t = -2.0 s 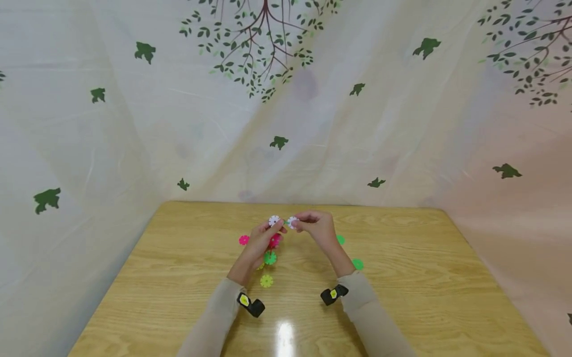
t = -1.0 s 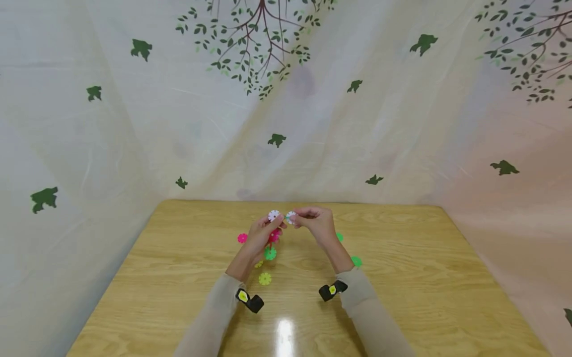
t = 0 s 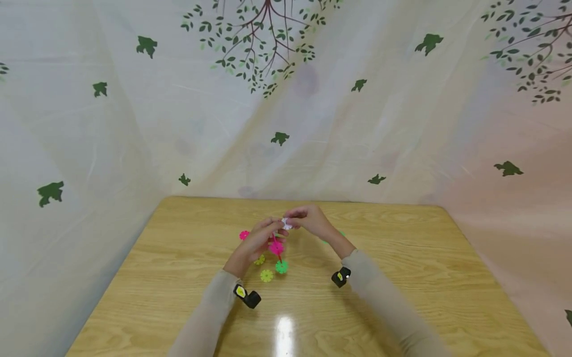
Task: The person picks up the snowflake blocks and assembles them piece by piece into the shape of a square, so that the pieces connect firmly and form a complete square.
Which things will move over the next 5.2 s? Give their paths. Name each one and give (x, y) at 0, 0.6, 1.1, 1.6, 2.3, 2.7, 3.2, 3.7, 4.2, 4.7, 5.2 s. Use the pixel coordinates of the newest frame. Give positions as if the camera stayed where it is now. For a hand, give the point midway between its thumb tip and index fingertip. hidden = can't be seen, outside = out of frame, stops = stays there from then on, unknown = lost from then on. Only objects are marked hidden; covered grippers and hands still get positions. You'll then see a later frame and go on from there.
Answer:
green snowflake block: hidden (326, 239) (326, 238) (310, 230) (294, 217) (294, 218) (293, 221) (293, 221) (291, 220) (285, 220) (282, 216)
right hand: (287, 219) (321, 228) (327, 240) (312, 228) (298, 216) (298, 217) (296, 219) (297, 220) (292, 219) (300, 213) (333, 229)

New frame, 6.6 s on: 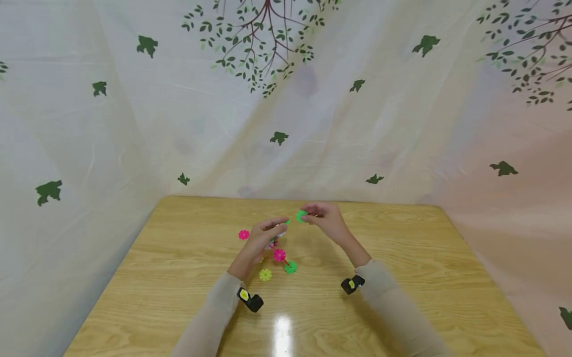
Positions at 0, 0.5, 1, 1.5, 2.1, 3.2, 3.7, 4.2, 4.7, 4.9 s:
multicolored snowflake block chain: (278, 252) (279, 252) (278, 253) (279, 253) (278, 250) (274, 241) (276, 244) (274, 248) (282, 254) (283, 257)
white snowflake block: (281, 233) hidden hidden hidden (280, 233) (267, 229) (268, 230) (268, 234) (275, 240) (277, 242)
green snowflake block: (287, 223) hidden hidden hidden hidden (268, 221) (268, 222) (269, 225) (276, 231) (278, 233)
green snowflake block: (301, 216) (295, 220) (294, 221) (294, 222) (286, 215) (267, 211) (266, 213) (268, 217) (275, 222) (278, 224)
yellow snowflake block: (265, 275) (265, 275) (265, 275) (265, 275) (265, 275) (265, 275) (270, 277) (288, 255) (291, 228) (292, 227)
left hand: (288, 223) (289, 223) (290, 224) (292, 224) (284, 219) (269, 216) (269, 217) (270, 219) (277, 224) (280, 226)
right hand: (302, 214) (298, 217) (296, 216) (298, 217) (292, 211) (267, 275) (271, 278) (288, 255) (294, 228) (293, 228)

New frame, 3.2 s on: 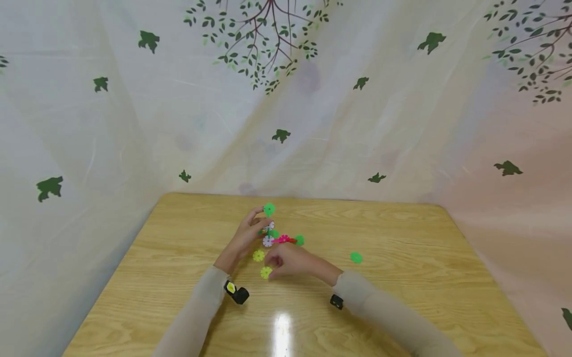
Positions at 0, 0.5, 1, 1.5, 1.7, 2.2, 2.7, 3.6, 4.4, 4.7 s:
multicolored snowflake block chain: (275, 239) (277, 241) (275, 245) (283, 251) (284, 255) (289, 258) (291, 260) stops
white snowflake block: (269, 227) (269, 227) (270, 232) (277, 238) (279, 240) (282, 243) (285, 245) stops
green snowflake block: (270, 219) (269, 219) (271, 223) (278, 229) (280, 231) (283, 234) (285, 236) stops
green snowflake block: (269, 209) (268, 211) (270, 215) (277, 220) (280, 222) (283, 225) stops
yellow snowflake block: (266, 273) (272, 275) (290, 253) (293, 226) (293, 225) (292, 225) (294, 227) stops
left hand: (270, 214) (270, 215) (272, 217) (279, 222) (281, 224) (284, 227) (285, 229) (289, 231) stops
right hand: (268, 273) (273, 276) (289, 252) (295, 226) (295, 226) (294, 226) (295, 229) (299, 231) (319, 233) (346, 247)

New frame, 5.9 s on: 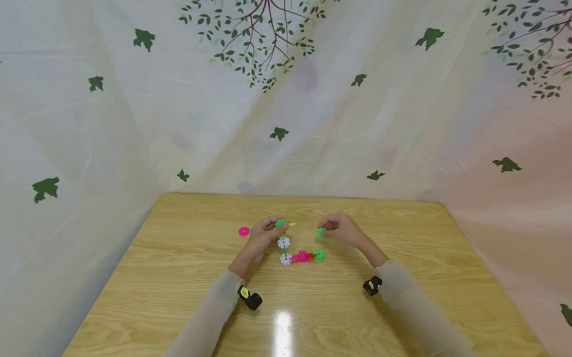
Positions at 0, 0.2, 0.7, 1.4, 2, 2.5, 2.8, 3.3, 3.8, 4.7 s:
multicolored snowflake block chain: (290, 256) (289, 256) (290, 255) (289, 254) (291, 255) (285, 256) (276, 256) (267, 253) (268, 255) (277, 257)
white snowflake block: (283, 242) (282, 242) (284, 241) (283, 240) (285, 241) (280, 241) (272, 241) (261, 239) (262, 241) (270, 244)
green snowflake block: (283, 234) (282, 234) (283, 233) (283, 232) (285, 233) (280, 234) (272, 232) (261, 231) (260, 232) (269, 235)
green snowflake block: (281, 223) (279, 223) (281, 222) (281, 222) (283, 223) (279, 223) (271, 221) (260, 220) (259, 221) (268, 224)
yellow snowflake block: (291, 224) (290, 224) (292, 223) (291, 223) (292, 224) (289, 224) (280, 223) (270, 222) (268, 222) hidden
green snowflake block: (321, 232) (313, 227) (301, 221) (299, 221) (299, 222) (295, 222) (288, 223) (278, 221) (276, 222) (286, 224)
green snowflake block: (274, 234) (274, 234) (274, 234) (274, 234) (274, 234) (274, 234) (274, 234) (274, 234) (270, 233) (294, 228)
left hand: (287, 224) (287, 224) (288, 224) (288, 223) (290, 224) (286, 223) (278, 223) (269, 220) (268, 220) (282, 222)
right hand: (321, 232) (313, 226) (302, 219) (300, 219) (301, 219) (296, 219) (295, 217) (283, 230) (274, 234) (296, 229)

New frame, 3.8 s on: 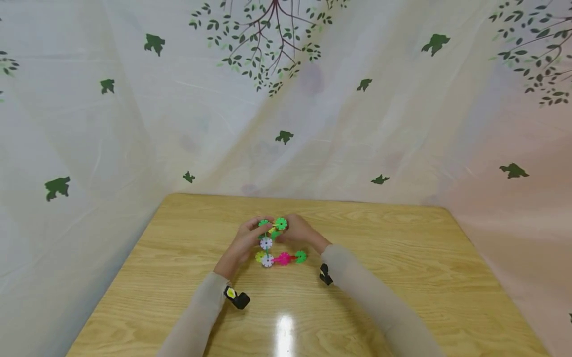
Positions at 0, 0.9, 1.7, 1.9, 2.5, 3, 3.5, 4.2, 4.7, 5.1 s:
multicolored snowflake block chain: (272, 257) (280, 259) (285, 262) (283, 263) (284, 265) (284, 265) (285, 265) (280, 270) stops
white snowflake block: (265, 243) (274, 246) (279, 249) (278, 250) (278, 251) (278, 251) (279, 251) (275, 256) stops
green snowflake block: (265, 234) (273, 238) (277, 240) (278, 241) (277, 242) (277, 242) (278, 242) (274, 247) (274, 249) (273, 251)
green snowflake block: (264, 223) (272, 227) (276, 228) (276, 228) (275, 230) (276, 230) (276, 230) (273, 233) stops
green snowflake block: (281, 224) (290, 227) (293, 229) (295, 229) (294, 231) (295, 231) (295, 231) (292, 236) stops
green snowflake block: (274, 235) (298, 231) (304, 228) (304, 229) (302, 230) (304, 231) (304, 231) (300, 236) stops
left hand: (272, 222) (286, 225) (290, 226) (290, 226) (289, 228) (290, 228) (290, 229) (290, 232) (293, 233) (294, 236)
right hand: (278, 236) (299, 232) (305, 229) (305, 230) (305, 231) (304, 230) (305, 232) (302, 237) stops

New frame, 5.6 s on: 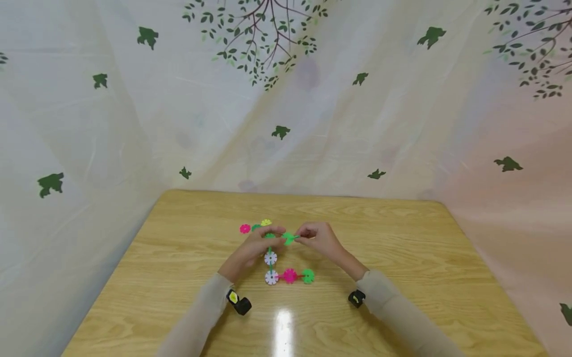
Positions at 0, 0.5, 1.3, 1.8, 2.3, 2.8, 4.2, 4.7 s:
multicolored snowflake block chain: (276, 273) (268, 276) (263, 275) (265, 277) (275, 270) (279, 267) stops
white snowflake block: (271, 258) (261, 261) (258, 261) (259, 264) (267, 257) stops
green snowflake block: (270, 249) (261, 252) (259, 252) (258, 254) (265, 247) stops
green snowflake block: (288, 239) (278, 242) (276, 243) (276, 242) (278, 232) stops
green snowflake block: (295, 237) (287, 240) (285, 242) (284, 240) (287, 231) stops
yellow snowflake block: (266, 223) (266, 223) (267, 224) (285, 224) (297, 227) (297, 224) (292, 225) (291, 224)
right hand: (298, 239) (283, 223) (268, 223) (287, 226) (298, 225) (298, 220) (294, 219) (293, 219)

